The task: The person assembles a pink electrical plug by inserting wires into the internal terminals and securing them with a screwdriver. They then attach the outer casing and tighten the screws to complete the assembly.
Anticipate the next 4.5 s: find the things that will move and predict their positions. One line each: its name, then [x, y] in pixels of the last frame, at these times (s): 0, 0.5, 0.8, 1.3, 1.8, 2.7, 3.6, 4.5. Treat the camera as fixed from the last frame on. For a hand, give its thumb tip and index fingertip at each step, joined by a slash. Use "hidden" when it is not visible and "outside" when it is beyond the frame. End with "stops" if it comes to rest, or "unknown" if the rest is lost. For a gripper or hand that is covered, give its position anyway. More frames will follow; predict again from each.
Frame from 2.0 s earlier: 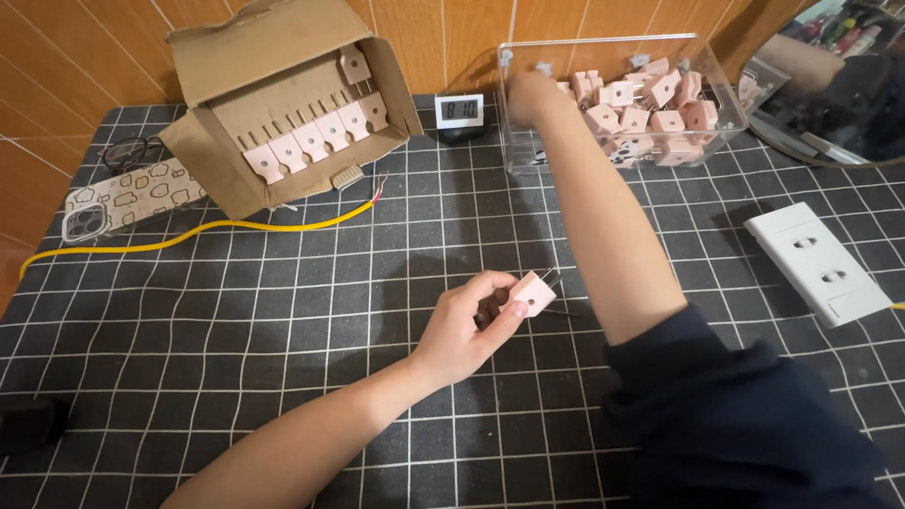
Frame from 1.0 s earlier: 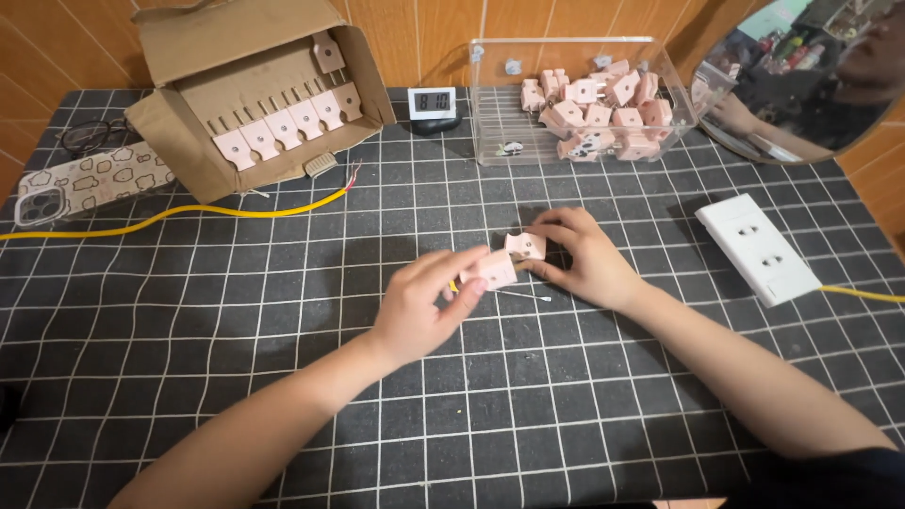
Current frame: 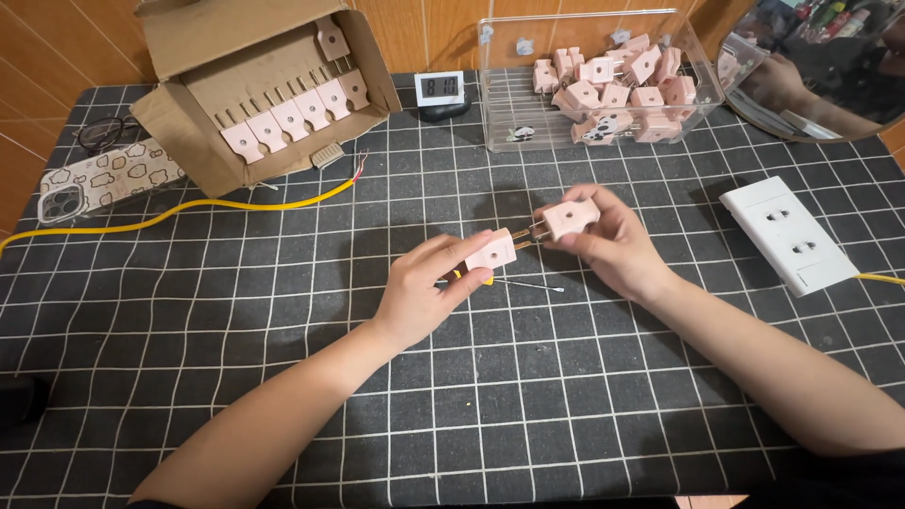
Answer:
pink two-pin plug: [492, 252] [496, 255] [497, 258] [493, 258] [503, 260] [240, 104] hidden [192, 91]
pink plug body: [570, 218] [556, 250] [554, 252] [550, 258] [543, 259] [533, 243] [529, 247] [562, 198]
yellow and blue screwdriver: [489, 280] [489, 280] [489, 280] [489, 280] [489, 280] [489, 280] [489, 280] [488, 255]
left hand: [484, 268]/[488, 230] [485, 267]/[492, 235] [484, 268]/[492, 238] [480, 264]/[490, 237] [490, 266]/[503, 239] [242, 112]/[228, 93] [233, 111]/[227, 98] [457, 253]/[477, 241]
right hand: [559, 240]/[562, 201] [538, 277]/[550, 233] [534, 280]/[545, 239] [536, 283]/[547, 242] [530, 286]/[540, 245] [527, 270]/[528, 231] [522, 273]/[522, 234] [555, 207]/[546, 192]

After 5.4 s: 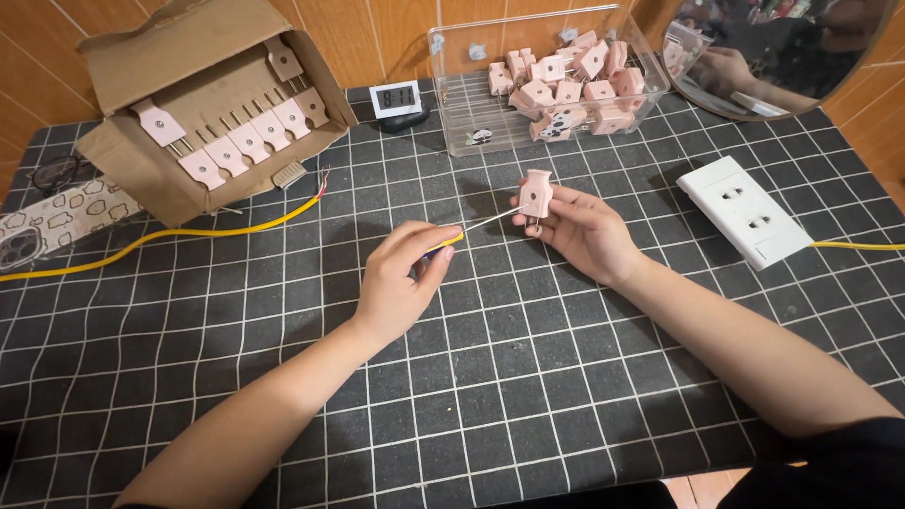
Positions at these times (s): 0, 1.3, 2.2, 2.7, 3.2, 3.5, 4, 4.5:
left hand: [449, 248]/[462, 229] [448, 244]/[450, 225] [455, 254]/[471, 242] [455, 256]/[469, 237] [437, 234]/[452, 227] [448, 244]/[462, 215] [444, 239]/[458, 213] [428, 229]/[446, 221]
right hand: [552, 203]/[520, 181] [553, 195]/[517, 187] [547, 201]/[514, 193] [543, 214]/[529, 183] [537, 219]/[529, 185] [537, 210]/[527, 181] [532, 214]/[522, 183] [525, 225]/[516, 190]

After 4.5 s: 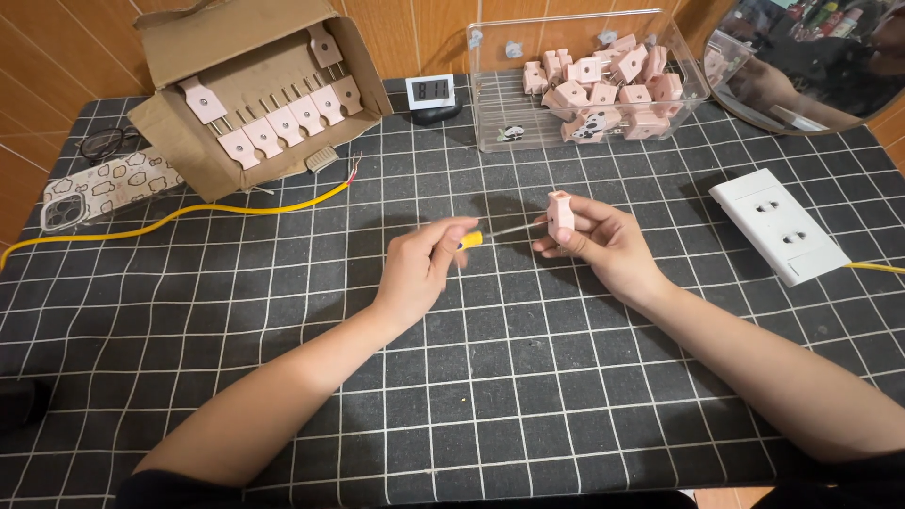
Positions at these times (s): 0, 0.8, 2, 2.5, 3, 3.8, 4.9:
left hand: [458, 229]/[476, 222] [468, 240]/[481, 231] [479, 247]/[485, 215] [467, 229]/[478, 225] [479, 240]/[478, 219] [480, 245]/[484, 217] [486, 256]/[497, 239]

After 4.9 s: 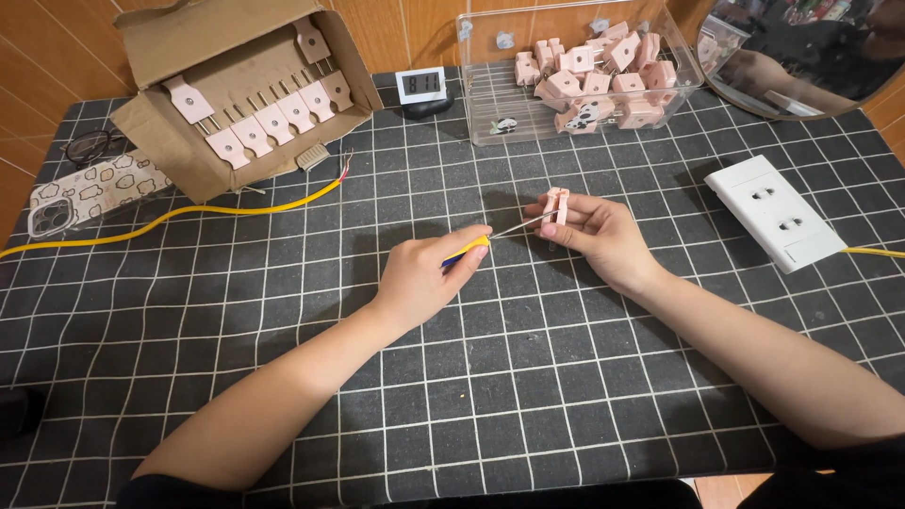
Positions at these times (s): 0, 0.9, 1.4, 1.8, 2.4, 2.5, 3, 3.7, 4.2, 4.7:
pink plug body: [560, 208] [570, 214] [571, 216] [575, 215] [575, 207] [578, 207] [608, 171] [542, 223] [516, 247] [503, 253]
pink plug cover half: [550, 205] [515, 245] [515, 245] [515, 245] [515, 245] [515, 245] [515, 245] [515, 245] [515, 245] [507, 238]
metal plug prongs with terminals: hidden [542, 217] [542, 224] [548, 236] [548, 236] [548, 236] [548, 236] hidden hidden hidden
left hand: [478, 251]/[489, 233] [473, 246]/[477, 226] stops
right hand: [543, 229]/[539, 198] [549, 225]/[558, 208] [555, 226]/[553, 214] [559, 219]/[554, 215] [561, 216]/[547, 196] [561, 214]/[549, 194] [593, 187]/[597, 173] [552, 228]/[549, 212] [524, 242]/[535, 242] [515, 274]/[518, 252]

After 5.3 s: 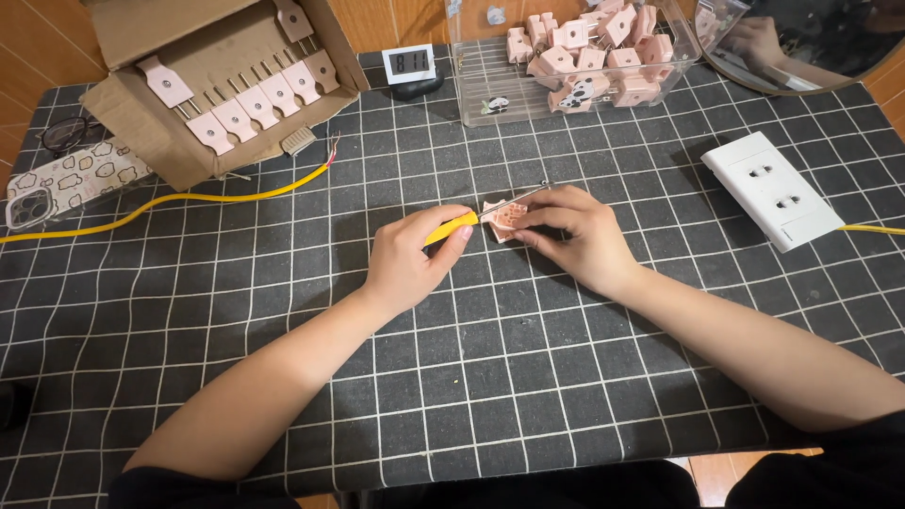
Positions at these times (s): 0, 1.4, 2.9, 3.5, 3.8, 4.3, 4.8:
pink plug body: [506, 219] [468, 177] stops
yellow and blue screwdriver: [465, 221] [436, 216] [461, 224] stops
pink plug cover half: [499, 225] [474, 189] stops
metal plug prongs with terminals: hidden [546, 213] [540, 204] [556, 199] stops
left hand: [470, 226]/[469, 208] [437, 208]/[437, 214] [462, 228]/[465, 211] [465, 230]/[475, 211] stops
right hand: [517, 232]/[518, 226] [543, 218]/[551, 202] [543, 205]/[529, 196] [548, 196]/[549, 190] [554, 188]/[550, 182] [561, 185]/[550, 176] [564, 187]/[550, 178]

